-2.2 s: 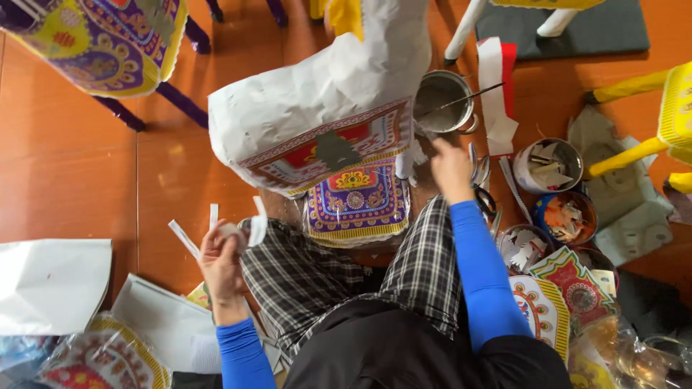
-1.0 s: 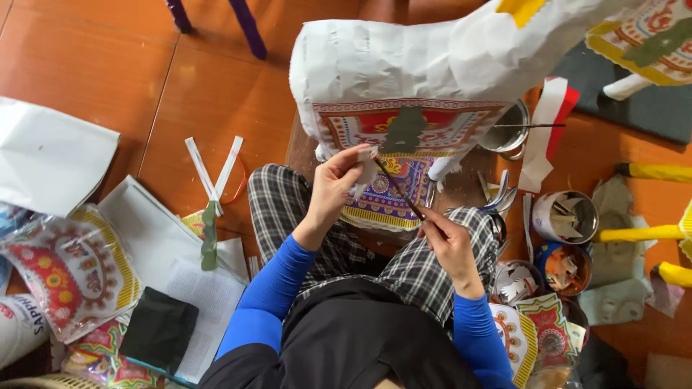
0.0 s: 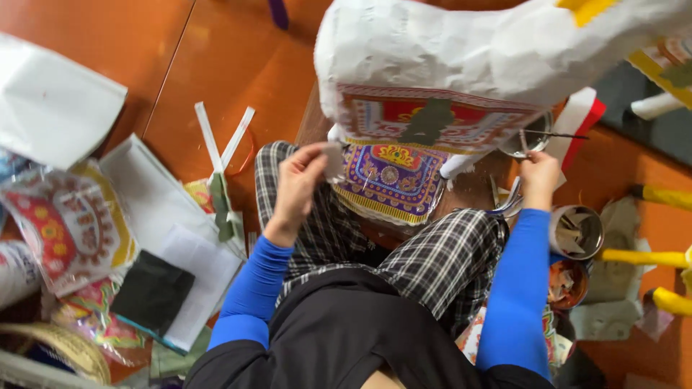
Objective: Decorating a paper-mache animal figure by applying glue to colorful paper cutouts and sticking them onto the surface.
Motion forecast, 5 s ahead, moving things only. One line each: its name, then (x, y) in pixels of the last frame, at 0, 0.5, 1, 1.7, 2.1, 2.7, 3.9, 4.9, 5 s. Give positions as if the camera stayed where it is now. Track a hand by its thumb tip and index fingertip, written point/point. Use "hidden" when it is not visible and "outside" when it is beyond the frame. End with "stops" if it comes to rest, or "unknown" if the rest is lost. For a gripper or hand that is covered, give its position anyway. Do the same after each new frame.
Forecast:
white paper-mache horse: (443, 70) (443, 70) (431, 94) (512, 103) (515, 96) (508, 107) (430, 30) (470, 43) (470, 43)
short white paper patch: (333, 160) (253, 148) (277, 111) (447, 87) (472, 92) hidden hidden hidden hidden
red and green saddle cutout: (530, 330) (530, 330) (530, 330) (530, 330) (530, 330) (530, 330) (530, 330) (514, 301) (517, 301)
left hand: (327, 158)/(328, 143) (239, 145)/(237, 133) (276, 120)/(269, 103) (444, 99)/(454, 89) (472, 105)/(479, 91) (398, 111)/(411, 84) (358, 130)/(363, 100) (365, 154)/(367, 151) (367, 154)/(369, 152)
right hand: (528, 159)/(525, 150) (333, 173)/(337, 154) (325, 162)/(332, 160) (387, 190)/(391, 180) (386, 187)/(394, 170) (390, 189)/(402, 164) (431, 131)/(455, 118) (549, 302)/(557, 304) (563, 308)/(562, 303)

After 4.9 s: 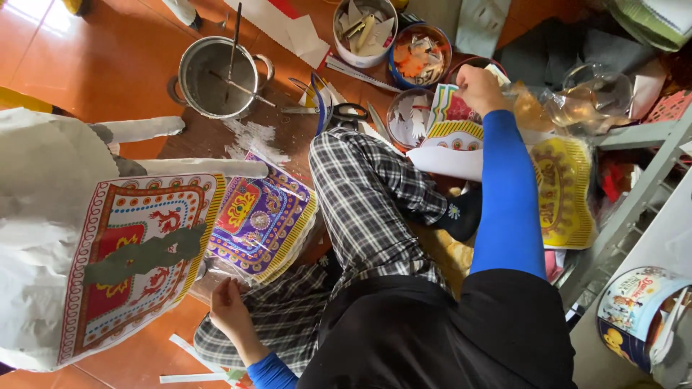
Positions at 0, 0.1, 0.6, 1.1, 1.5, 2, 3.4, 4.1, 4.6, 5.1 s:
thin glue stick: (243, 89) (243, 89) (243, 89) (243, 89) (243, 89) (243, 89) (239, 120) (302, 178) (240, 259) (280, 285)
red and green saddle cutout: (456, 106) (457, 105) (460, 110) (461, 111) (456, 105) (437, 40) (286, 239) (285, 218) (283, 213) (285, 211)
left hand: (231, 284)/(230, 280) (232, 283)/(231, 278) (234, 282)/(233, 277) (239, 282)/(236, 275) (239, 282)/(237, 275) (255, 273)/(253, 266) (283, 262)/(267, 248) (277, 242)/(264, 235) (280, 243)/(267, 237) (254, 243)/(260, 241)
right hand: (457, 94)/(461, 87) (467, 85)/(460, 85) (460, 99)/(465, 91) (461, 94)/(462, 91) (454, 78)/(453, 71) (442, 61)/(448, 51) (274, 133)/(268, 126) (310, 167)/(303, 162) (286, 244)/(266, 241) (326, 270)/(313, 266)

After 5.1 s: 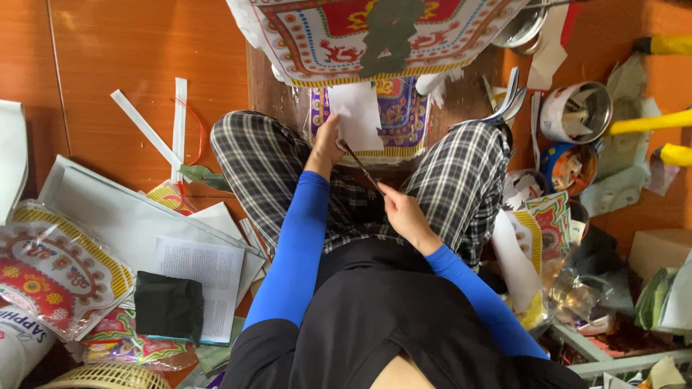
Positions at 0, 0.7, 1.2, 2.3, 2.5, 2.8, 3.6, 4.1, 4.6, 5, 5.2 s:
thin glue stick: (362, 168) (357, 92) (405, 109) (557, 167) (557, 167) (557, 167) hidden hidden hidden hidden hidden
red and green saddle cutout: (356, 116) (354, 114) (352, 119) (375, 141) (380, 135) (381, 67) outside outside outside outside outside
left hand: (337, 108)/(330, 110) (343, 111)/(333, 114) (339, 111)/(334, 113) (353, 145)/(359, 146) (370, 177)/(354, 123) (376, 145)/(379, 140) outside outside (409, 20)/outside (387, 32)/outside (397, 22)/outside
right hand: (387, 199)/(377, 183) (368, 126)/(357, 108) (406, 133)/(402, 116) (398, 177)/(391, 173) (414, 175)/(414, 171) (423, 139)/(430, 112) outside outside outside outside outside

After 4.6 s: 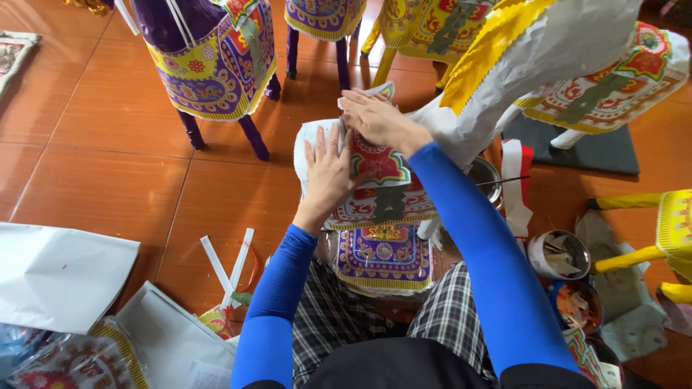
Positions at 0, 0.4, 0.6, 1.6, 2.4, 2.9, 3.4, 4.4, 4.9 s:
red and green saddle cutout: (376, 149) (375, 141) (364, 140) stops
left hand: (379, 174)/(350, 129) (369, 183)/(348, 130) (373, 176)/(345, 126) (362, 184)/(340, 129) (342, 173)/(332, 120) (313, 180)/(312, 124) (307, 199)/(309, 149) (182, 287)/(180, 297) (210, 258)/(201, 257)
right hand: (343, 115)/(339, 100) (355, 97)/(366, 117) (373, 116)/(378, 123) (390, 180)/(395, 160) (381, 163)/(388, 121) (455, 176)/(456, 178) (440, 164)/(475, 121) (444, 250)/(443, 259) (430, 264)/(432, 256)

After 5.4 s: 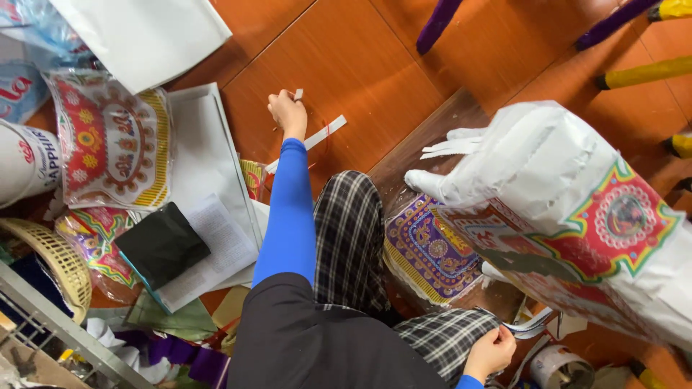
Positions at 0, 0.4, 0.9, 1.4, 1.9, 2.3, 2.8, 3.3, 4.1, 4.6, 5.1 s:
long white paper strip: (297, 96) (424, 180) (631, 326) outside outside outside stops
left hand: (293, 100)/(295, 100) (429, 196)/(443, 196) (625, 358)/(639, 360) unknown
right hand: (497, 330)/(502, 326) (490, 291)/(493, 283) outside outside outside outside outside outside outside outside outside

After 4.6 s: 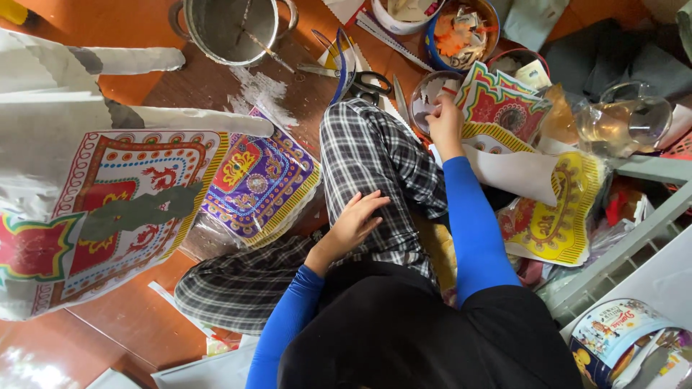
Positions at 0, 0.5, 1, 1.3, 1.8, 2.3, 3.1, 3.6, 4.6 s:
small colorful eye cutout: (438, 99) (436, 101) (377, 136) (299, 179) (220, 40) (218, 37) (153, 163) hidden hidden
left hand: (382, 220)/(389, 200) (380, 220)/(387, 199) (364, 195)/(351, 162) (302, 183)/(286, 161) (263, 182)/(256, 177) (261, 198)/(256, 188) (191, 146)/(157, 147) unknown
right hand: (426, 118)/(433, 106) (435, 107)/(433, 100) (377, 136)/(376, 130) (299, 151)/(294, 154) (236, 39)/(236, 41) (224, 51)/(233, 51) (179, 164)/(156, 144) unknown

